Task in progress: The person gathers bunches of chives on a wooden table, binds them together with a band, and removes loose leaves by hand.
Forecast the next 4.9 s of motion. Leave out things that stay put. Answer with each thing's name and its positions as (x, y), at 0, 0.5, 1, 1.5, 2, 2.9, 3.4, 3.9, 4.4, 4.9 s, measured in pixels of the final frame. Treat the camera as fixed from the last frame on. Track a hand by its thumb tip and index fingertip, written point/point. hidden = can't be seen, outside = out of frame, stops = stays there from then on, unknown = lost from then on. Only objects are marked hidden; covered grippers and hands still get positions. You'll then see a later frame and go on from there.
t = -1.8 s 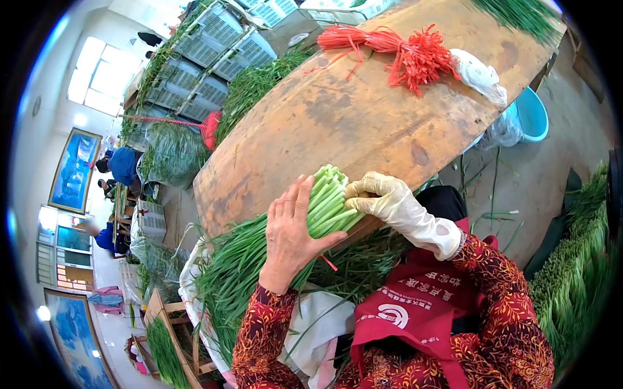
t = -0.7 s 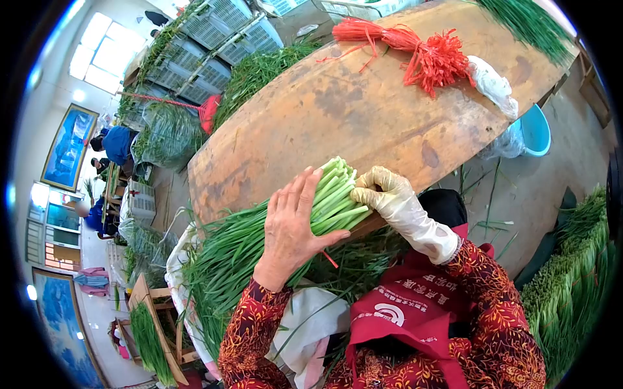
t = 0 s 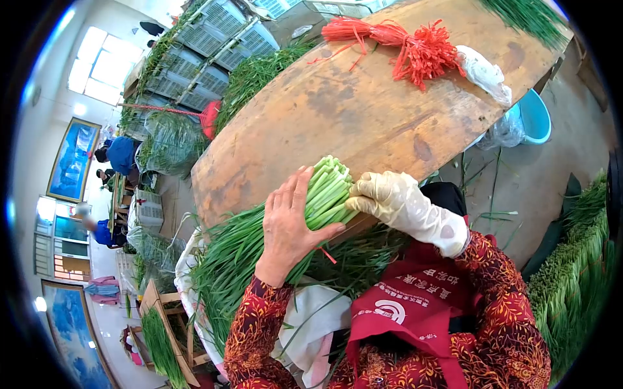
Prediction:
bunch of green chives: (275, 226) (282, 226) (278, 230) (275, 232) (280, 226) (257, 253) (245, 251) (247, 240) stops
red tie band: (328, 256) (332, 256) (332, 256) (327, 258) (332, 255) (304, 240) (285, 230) (272, 227) (276, 221) (273, 220)
left hand: (340, 225)/(308, 168) (337, 221)/(310, 168) (332, 217)/(307, 169) (334, 220)/(305, 169) (342, 231)/(310, 172) (315, 259)/(280, 220) (304, 241)/(255, 206) (293, 216)/(252, 186) (287, 215)/(253, 188) (285, 216)/(253, 188)
right hand: (349, 207)/(355, 196) (374, 179)/(372, 183) (355, 212)/(361, 198) (351, 220)/(360, 207) (371, 188)/(369, 178) (323, 259)/(336, 259) (300, 246)/(309, 256) (285, 243)/(296, 251) (296, 246)/(284, 239) (283, 244)/(290, 243)

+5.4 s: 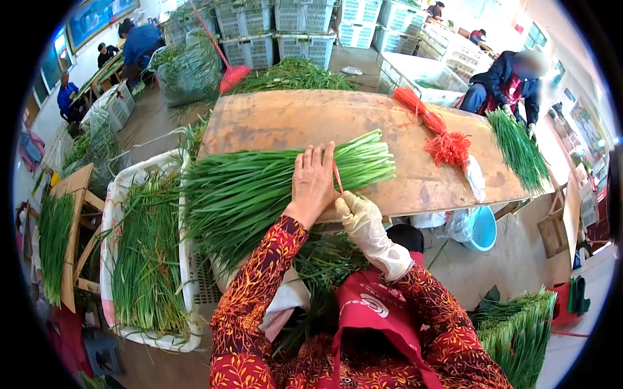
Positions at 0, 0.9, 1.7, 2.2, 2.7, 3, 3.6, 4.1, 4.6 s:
bunch of green chives: (287, 183) (274, 193) (274, 189) (266, 192) (279, 189) (290, 187) (289, 185) (289, 182) (285, 181)
left hand: (335, 183)/(330, 142) (337, 207)/(337, 181) (340, 197)/(338, 187) (342, 193)/(336, 187) (341, 185)/(333, 183) (340, 183)/(332, 182) (336, 198)/(332, 167) (344, 198)/(342, 148) (339, 194)/(339, 147)
right hand: (337, 201)/(338, 201) (343, 191)/(339, 187) (344, 185)/(341, 184) (343, 185)/(339, 187) (339, 197)/(335, 195) (340, 199)/(339, 205) (369, 187)/(359, 192) (353, 203)/(362, 200) (349, 200)/(343, 199)

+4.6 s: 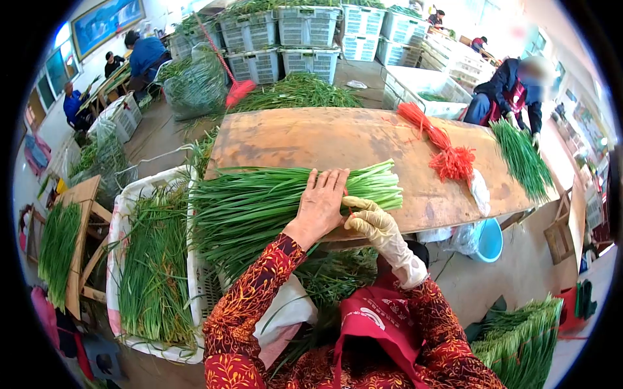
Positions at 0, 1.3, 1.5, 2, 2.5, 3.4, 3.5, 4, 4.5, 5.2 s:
bunch of green chives: (292, 202) (290, 205) (290, 204) (290, 207) (291, 206) (286, 159) (284, 161) (234, 195) hidden hidden
red tie band: (347, 193) hidden hidden (341, 199) (348, 203) (272, 81) (270, 93) (163, 143) hidden hidden
left hand: (345, 214)/(345, 169) (343, 200)/(338, 176) (344, 200)/(338, 176) (351, 211)/(338, 174) (352, 216)/(339, 176) (194, 84)/(258, 71) (180, 100)/(243, 79) (180, 208)/(216, 173) unknown
right hand: (355, 221)/(348, 221) (342, 174)/(346, 193) (340, 185)/(341, 197) (348, 208)/(350, 217) (340, 159)/(341, 169) (327, 266)/(343, 163) (314, 262)/(334, 179) (293, 264)/(297, 204) (404, 181)/(400, 173) (372, 143)/(384, 133)

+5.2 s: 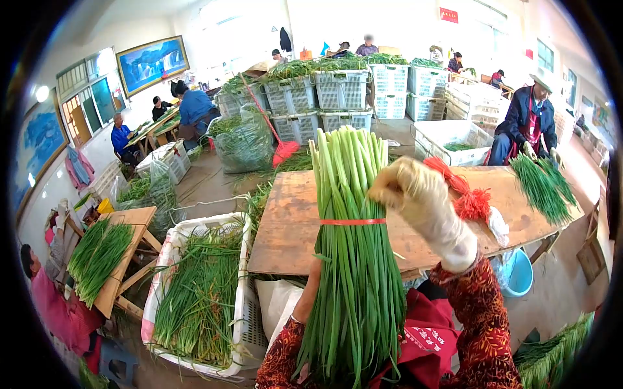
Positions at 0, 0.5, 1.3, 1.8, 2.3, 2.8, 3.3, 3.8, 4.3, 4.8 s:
bunch of green chives: hidden (352, 252) (372, 267) (373, 270) (371, 267) (352, 253) (325, 236) (313, 230) (353, 246) (364, 253)
red tie band: hidden (350, 220) (374, 243) (376, 250) (372, 253) (347, 225) (301, 192) (271, 178) (332, 209) (357, 227)
right hand: (379, 187)/(386, 181) (401, 189)/(401, 165) (345, 166)/(351, 158) (353, 170)/(347, 168) (372, 116)/(362, 123) (391, 204)/(388, 182) (367, 310)/(365, 296) (435, 239)/(435, 235) (334, 187)/(331, 172) (343, 154)/(355, 134)

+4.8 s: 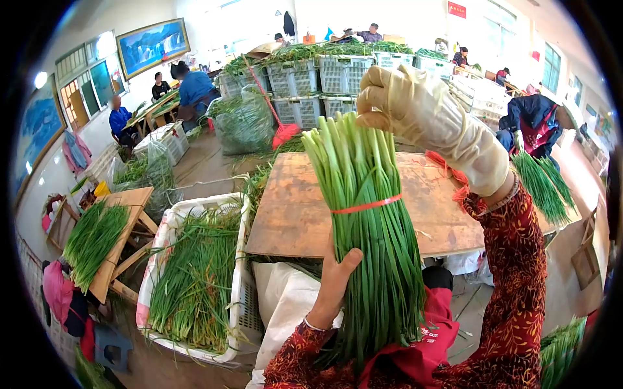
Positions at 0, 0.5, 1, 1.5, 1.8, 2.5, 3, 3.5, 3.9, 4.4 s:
bunch of green chives: (372, 233) (376, 233) (373, 241) (372, 249) (364, 258) (359, 251) (364, 253) (365, 252) (365, 257) (368, 256)
red tie band: (366, 206) (372, 210) (369, 215) (369, 221) (362, 235) (356, 228) (361, 232) stops
single loose chive leaf: hidden hidden hidden (356, 154) (467, 40) (426, 222) (426, 222) (426, 222) (426, 222) hidden
left hand: (358, 249)/(346, 223) (365, 248)/(349, 222) (359, 260)/(349, 232) (351, 272)/(349, 242) (345, 277)/(345, 251) (352, 270)/(336, 241) (355, 272)/(339, 244) (358, 270)/(343, 243) stops
right hand: (359, 127)/(371, 108) (393, 158)/(393, 136) (379, 177)/(384, 165) (366, 114)/(381, 105) (468, 52)/(468, 58) (351, 187)/(351, 176) (412, 85)/(415, 86) (364, 191)/(360, 181) (415, 105)/(415, 103) (383, 185)/(388, 177)

